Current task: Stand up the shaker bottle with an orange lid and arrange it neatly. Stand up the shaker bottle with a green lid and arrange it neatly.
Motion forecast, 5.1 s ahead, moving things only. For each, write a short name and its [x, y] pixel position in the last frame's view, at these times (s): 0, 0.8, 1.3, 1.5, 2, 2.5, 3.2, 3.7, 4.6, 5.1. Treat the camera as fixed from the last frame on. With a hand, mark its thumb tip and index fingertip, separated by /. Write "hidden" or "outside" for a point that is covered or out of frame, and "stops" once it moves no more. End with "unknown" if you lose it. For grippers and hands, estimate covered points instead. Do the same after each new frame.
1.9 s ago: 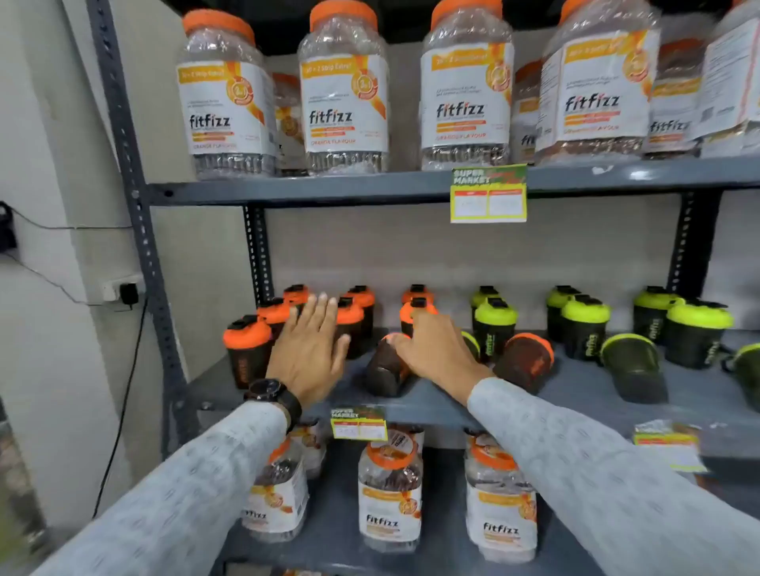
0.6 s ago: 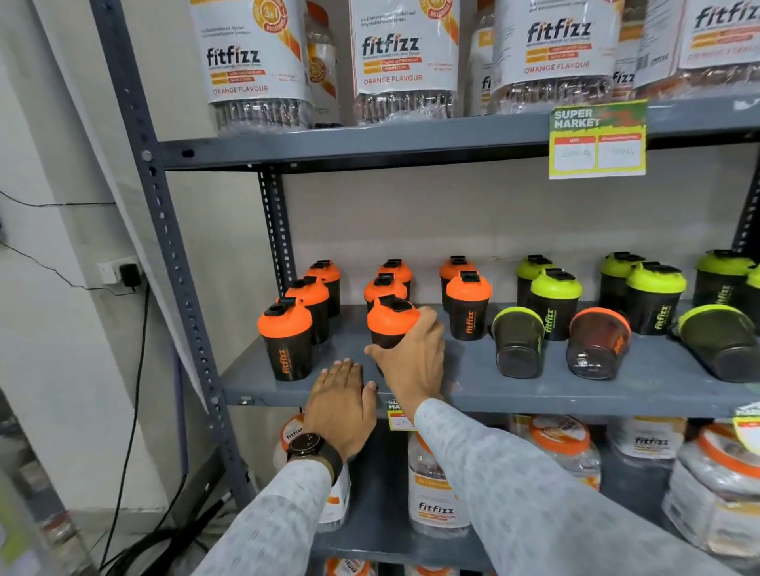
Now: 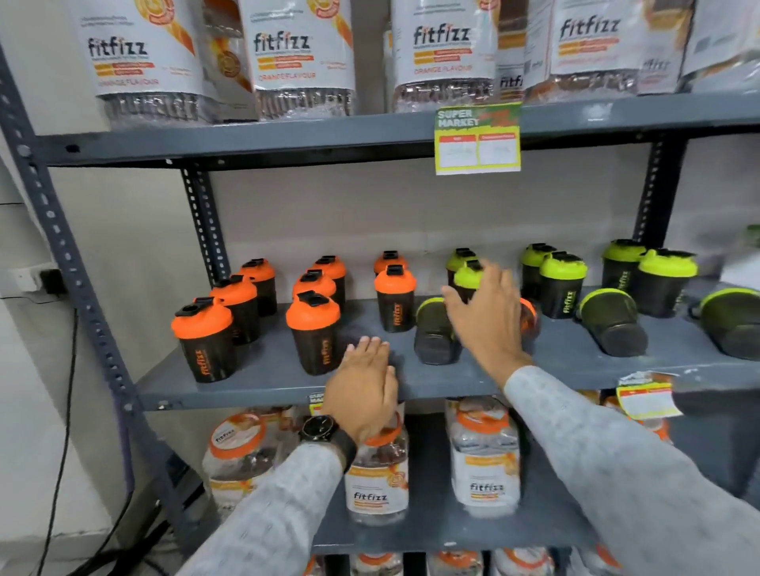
orange-lid shaker bottle: [526, 322] [493, 299] [382, 304] [377, 316] [381, 325] stops
green-lid shaker bottle: [436, 331] [436, 331] [436, 331] [436, 331] [436, 331] [433, 332] [494, 307] [496, 315] stops
green-lid shaker bottle: [613, 322] [613, 322] [613, 322] [613, 322] [613, 322] [613, 322] [613, 322] [613, 322] [633, 288] [627, 305]
left hand: [390, 368]/[382, 344] [396, 374]/[373, 357] [391, 380]/[365, 359] [389, 381]/[365, 356] [396, 383]/[382, 363] [442, 386]/[428, 360] [462, 377]/[443, 354] [506, 384]/[489, 356] [588, 370]/[557, 350] [590, 371]/[558, 348]
right hand: [446, 292]/[483, 275] [478, 276]/[513, 282] [361, 318]/[407, 281] [357, 333]/[399, 296] [436, 299]/[459, 272] [418, 315]/[438, 318] [473, 323]/[518, 293] [550, 304]/[592, 289] [623, 283]/[662, 266] [616, 311]/[663, 291]

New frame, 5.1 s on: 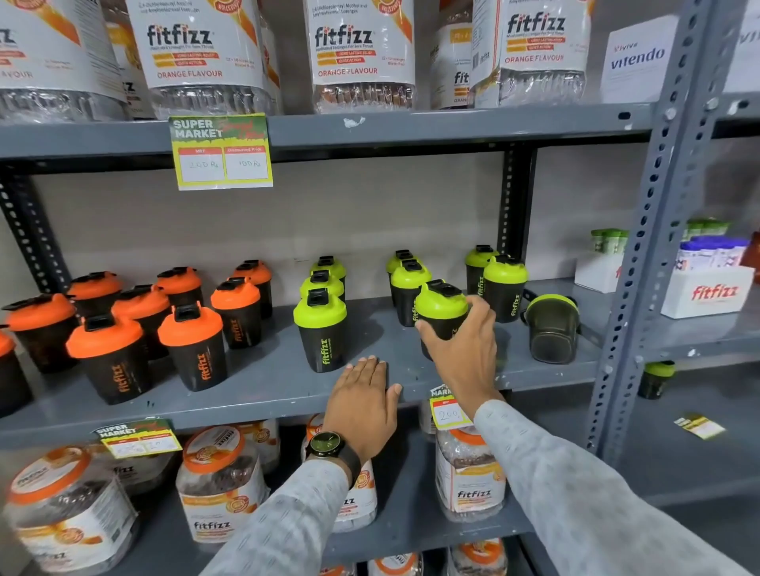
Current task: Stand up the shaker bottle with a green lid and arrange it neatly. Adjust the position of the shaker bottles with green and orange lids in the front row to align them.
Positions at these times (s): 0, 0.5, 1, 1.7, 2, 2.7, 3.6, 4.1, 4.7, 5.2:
orange-lid shaker bottle: [194, 347] [194, 347] [194, 347] [194, 347] [194, 347] [194, 347] [194, 347] [194, 347] [197, 339] [219, 341]
green-lid shaker bottle: [552, 328] [548, 330] [526, 294] [520, 313] [518, 312] [529, 307] [533, 308] stops
left hand: [396, 385]/[382, 361] [397, 385]/[382, 365] [397, 384]/[383, 361] [445, 348]/[398, 322] [482, 342]/[418, 317] [464, 345]/[428, 320] [462, 346]/[425, 317] [277, 369]/[258, 356] [220, 363]/[174, 344] [233, 369]/[198, 341]
right hand: [421, 323]/[465, 302] [532, 311]/[573, 309] [506, 299]/[553, 268] [511, 348]/[566, 298] [503, 336]/[543, 291] [520, 332]/[569, 294] [517, 338]/[575, 296] [414, 348]/[434, 325] [293, 360]/[348, 316] [302, 364]/[341, 327]

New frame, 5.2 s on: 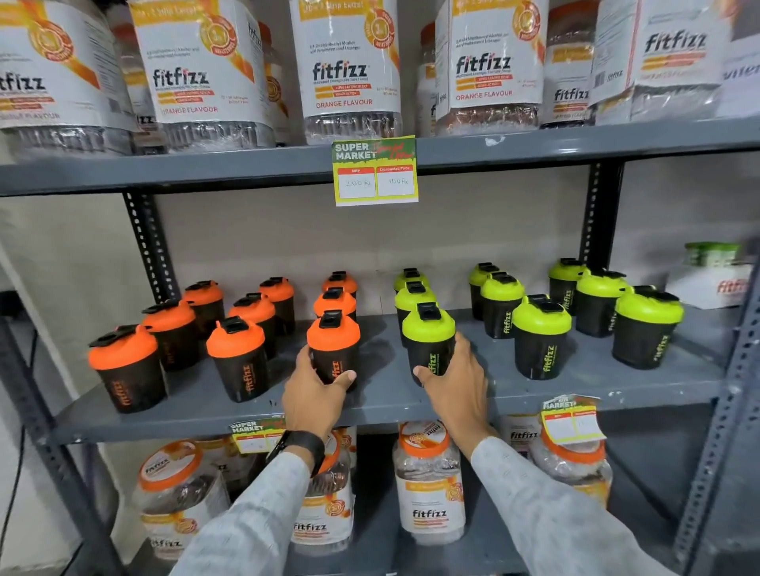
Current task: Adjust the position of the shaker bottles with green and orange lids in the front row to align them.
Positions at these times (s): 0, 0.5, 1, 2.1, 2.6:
left hand: [353, 374]/[319, 346] [352, 374]/[317, 343] [268, 388]/[252, 367] [149, 390]/[103, 360] [150, 388]/[101, 360]
right hand: [415, 371]/[450, 336] [420, 372]/[454, 334] [409, 381]/[429, 361] [195, 388]/[251, 357] [193, 390]/[248, 358]

